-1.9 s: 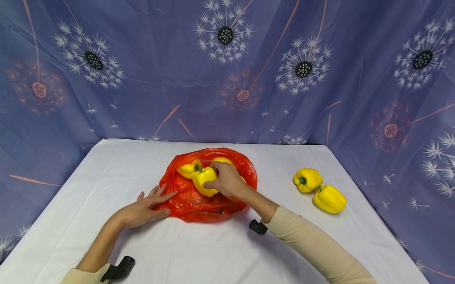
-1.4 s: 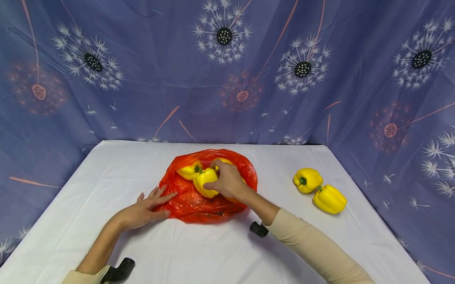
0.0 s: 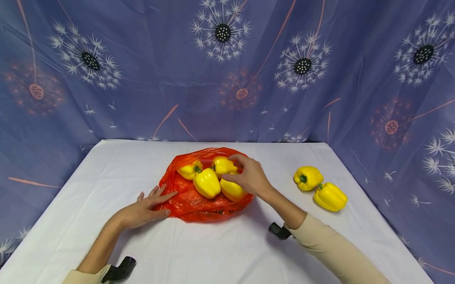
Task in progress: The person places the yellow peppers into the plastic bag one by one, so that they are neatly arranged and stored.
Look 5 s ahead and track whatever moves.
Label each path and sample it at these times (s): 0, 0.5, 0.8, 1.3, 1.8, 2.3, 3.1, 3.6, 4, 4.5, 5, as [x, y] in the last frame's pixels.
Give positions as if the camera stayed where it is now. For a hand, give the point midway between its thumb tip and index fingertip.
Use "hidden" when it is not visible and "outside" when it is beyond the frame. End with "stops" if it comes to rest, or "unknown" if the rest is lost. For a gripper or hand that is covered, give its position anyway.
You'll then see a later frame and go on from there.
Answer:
yellow bell pepper: [308, 178] [308, 178] [308, 178] [308, 178] [304, 178] [306, 178] [302, 173] [282, 162] [253, 161] [222, 184] [214, 198]
right hand: [225, 168] [274, 157] [296, 159] [305, 173] [307, 179] [309, 178] [305, 172] [284, 161] [255, 159] [224, 182] [214, 199]

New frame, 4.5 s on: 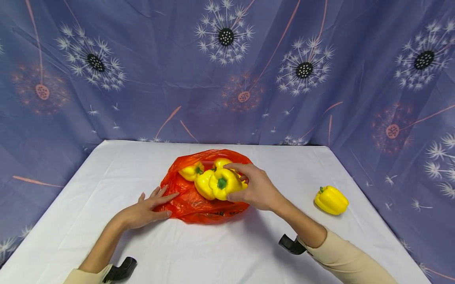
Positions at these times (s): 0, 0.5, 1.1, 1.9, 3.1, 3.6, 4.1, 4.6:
yellow bell pepper: [225, 184] [217, 199] [211, 197] [188, 188] [210, 197] [211, 195] [219, 195] [225, 193]
right hand: [225, 184] [216, 200] [210, 198] [186, 188] [209, 198] [203, 198] [211, 198] [219, 197]

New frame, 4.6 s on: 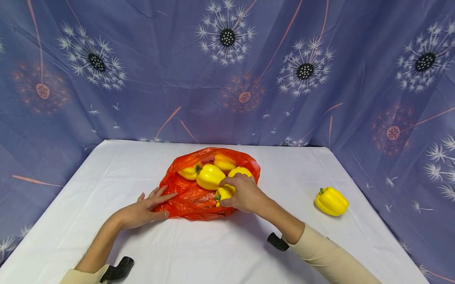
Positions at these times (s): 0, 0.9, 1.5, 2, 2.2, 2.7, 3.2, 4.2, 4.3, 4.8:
yellow bell pepper: [225, 194] [229, 192] [239, 191] stops
yellow bell pepper: [331, 202] [331, 202] [331, 202] [331, 202] [331, 202] [332, 201] [331, 201] [257, 169] [244, 170] [204, 182]
right hand: [219, 198] [225, 188] [273, 170] [319, 178] [328, 186] [332, 196] [331, 196] [254, 165] [242, 165] [200, 179]

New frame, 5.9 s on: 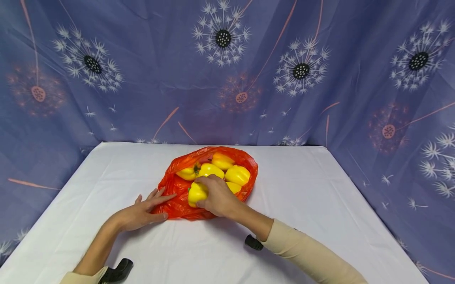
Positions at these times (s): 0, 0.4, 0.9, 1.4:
right hand: [194, 194] [197, 195] [198, 194] [228, 178]

